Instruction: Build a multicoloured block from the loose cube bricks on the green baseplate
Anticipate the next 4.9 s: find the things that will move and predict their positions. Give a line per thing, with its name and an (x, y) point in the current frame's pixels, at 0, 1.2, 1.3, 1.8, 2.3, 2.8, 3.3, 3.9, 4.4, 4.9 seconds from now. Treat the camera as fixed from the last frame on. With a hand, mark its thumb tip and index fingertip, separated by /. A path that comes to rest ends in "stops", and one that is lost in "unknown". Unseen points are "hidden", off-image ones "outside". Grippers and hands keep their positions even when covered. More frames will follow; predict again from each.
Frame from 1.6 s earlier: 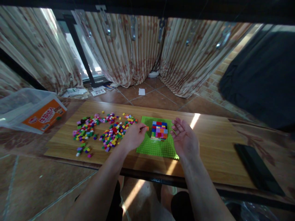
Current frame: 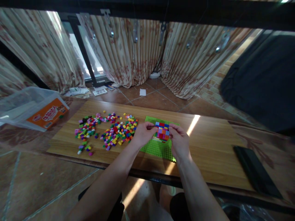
red brick: hidden hidden hidden hidden hidden (113, 124) (139, 125) (161, 130) (160, 133) (155, 133)
left hand: (157, 129)/(156, 128) (110, 132)/(114, 130) (113, 133)/(116, 129) (115, 129)/(116, 128) (114, 129)/(116, 126) (113, 127)/(115, 126) (140, 126)/(142, 124) (161, 133)/(165, 129) (147, 129)/(153, 122) (151, 132)/(154, 127)
right hand: (169, 127)/(170, 126) (153, 134)/(157, 123) (153, 134)/(158, 124) (156, 130)/(160, 123) (171, 124)/(172, 121) (171, 124)/(172, 122) (170, 124)/(170, 122) (164, 133)/(162, 128) (162, 135)/(160, 130) (158, 136)/(155, 131)

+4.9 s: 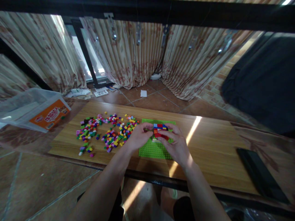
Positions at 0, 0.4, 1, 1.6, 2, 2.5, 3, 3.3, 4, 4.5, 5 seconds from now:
left hand: (152, 133)/(156, 128) (154, 134)/(156, 128) (155, 135)/(157, 129) (155, 136)/(156, 130) (154, 134)/(155, 129) (137, 126)/(140, 124) (118, 122)/(122, 121) (123, 126)/(129, 123) (130, 123)/(131, 121) (112, 133)/(117, 132) (112, 137)/(117, 136)
right hand: (160, 137)/(157, 133) (157, 137)/(155, 133) (160, 135)/(159, 129) (158, 133)/(162, 125) (161, 132)/(162, 125) (158, 139)/(162, 122) (161, 141)/(163, 126) (161, 141)/(162, 126) (161, 142)/(163, 126) (160, 141)/(162, 126) (158, 139)/(160, 124)

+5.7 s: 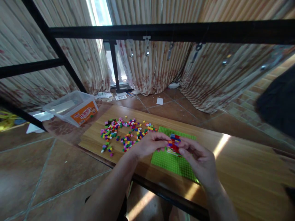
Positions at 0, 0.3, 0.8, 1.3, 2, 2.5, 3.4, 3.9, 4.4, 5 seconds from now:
light purple brick: (171, 145) (177, 146) (169, 144) (159, 135) (142, 134) (149, 136) (142, 138) (146, 137) (150, 133) (195, 136)
left hand: (172, 144)/(172, 144) (182, 146)/(180, 143) (173, 142)/(171, 139) (159, 136)/(161, 133) (138, 134)/(143, 132) (148, 135)/(152, 134) (140, 132)/(143, 131) (135, 130)/(139, 130) (122, 126)/(126, 123) (124, 123)/(126, 122)

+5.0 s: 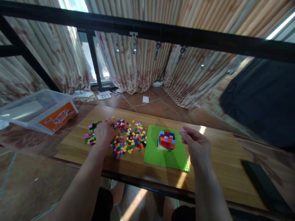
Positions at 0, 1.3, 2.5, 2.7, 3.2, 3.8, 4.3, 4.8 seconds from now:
light purple brick: (182, 131) (171, 140) (167, 142) (167, 143) (165, 143) (168, 145) (165, 145) (177, 139)
left hand: (111, 125)/(114, 124) (142, 132)/(146, 132) (151, 139)/(155, 139) (152, 138)/(156, 139) (167, 142)/(167, 140) (169, 143)/(170, 143) (169, 143)/(170, 141) (162, 137)/(163, 139)
right hand: (181, 131)/(182, 129) (174, 143)/(170, 142) (169, 143)/(166, 145) (170, 143)/(167, 144) (165, 146)/(163, 141) (164, 148)/(164, 147) (163, 149)/(163, 143) (176, 143)/(174, 140)

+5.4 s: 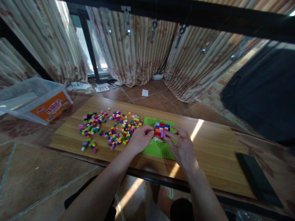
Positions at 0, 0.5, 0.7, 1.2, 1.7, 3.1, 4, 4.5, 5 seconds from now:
green baseplate with multicoloured block: (160, 138) (160, 138) (160, 138) (160, 138) (160, 138) (160, 138) (163, 143) stops
left hand: (154, 133)/(156, 134) (154, 133)/(157, 133) (154, 132)/(157, 134) (154, 132)/(156, 133) (157, 131)/(157, 132) (127, 124)/(129, 122) (134, 121)/(137, 119) (134, 121)/(135, 124) (160, 126)/(160, 121)
right hand: (166, 137)/(163, 133) (171, 135)/(169, 135) (168, 136)/(166, 136) (173, 132)/(172, 130) (166, 131)/(169, 125) (155, 137)/(160, 125) (163, 137)/(165, 128) (165, 136)/(165, 129) (177, 134)/(175, 130)

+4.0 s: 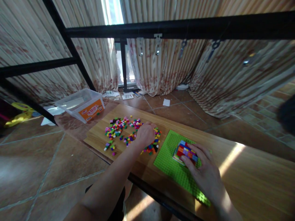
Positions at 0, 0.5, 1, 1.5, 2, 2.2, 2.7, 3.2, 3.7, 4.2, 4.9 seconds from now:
long yellow brick: hidden hidden (178, 140) (220, 155) (205, 158) (198, 156) (149, 158) (146, 156) (146, 156) (146, 156) hidden
left hand: (153, 131)/(156, 129) (153, 131)/(153, 134) (181, 143)/(182, 136) (195, 150)/(193, 145) (177, 143)/(180, 140) (170, 138)/(173, 136) (145, 121)/(145, 119) (137, 121)/(137, 119) (134, 121)/(135, 120) (140, 124)/(142, 125) (172, 145)/(170, 146)
right hand: (184, 156)/(187, 145) (186, 155)/(187, 146) (203, 156)/(201, 151) (221, 159)/(216, 157) (210, 163)/(204, 159) (201, 162)/(197, 158) (153, 161)/(148, 159) (149, 150)/(146, 147) (147, 149)/(144, 145) (150, 146)/(148, 142) (172, 148)/(167, 145)

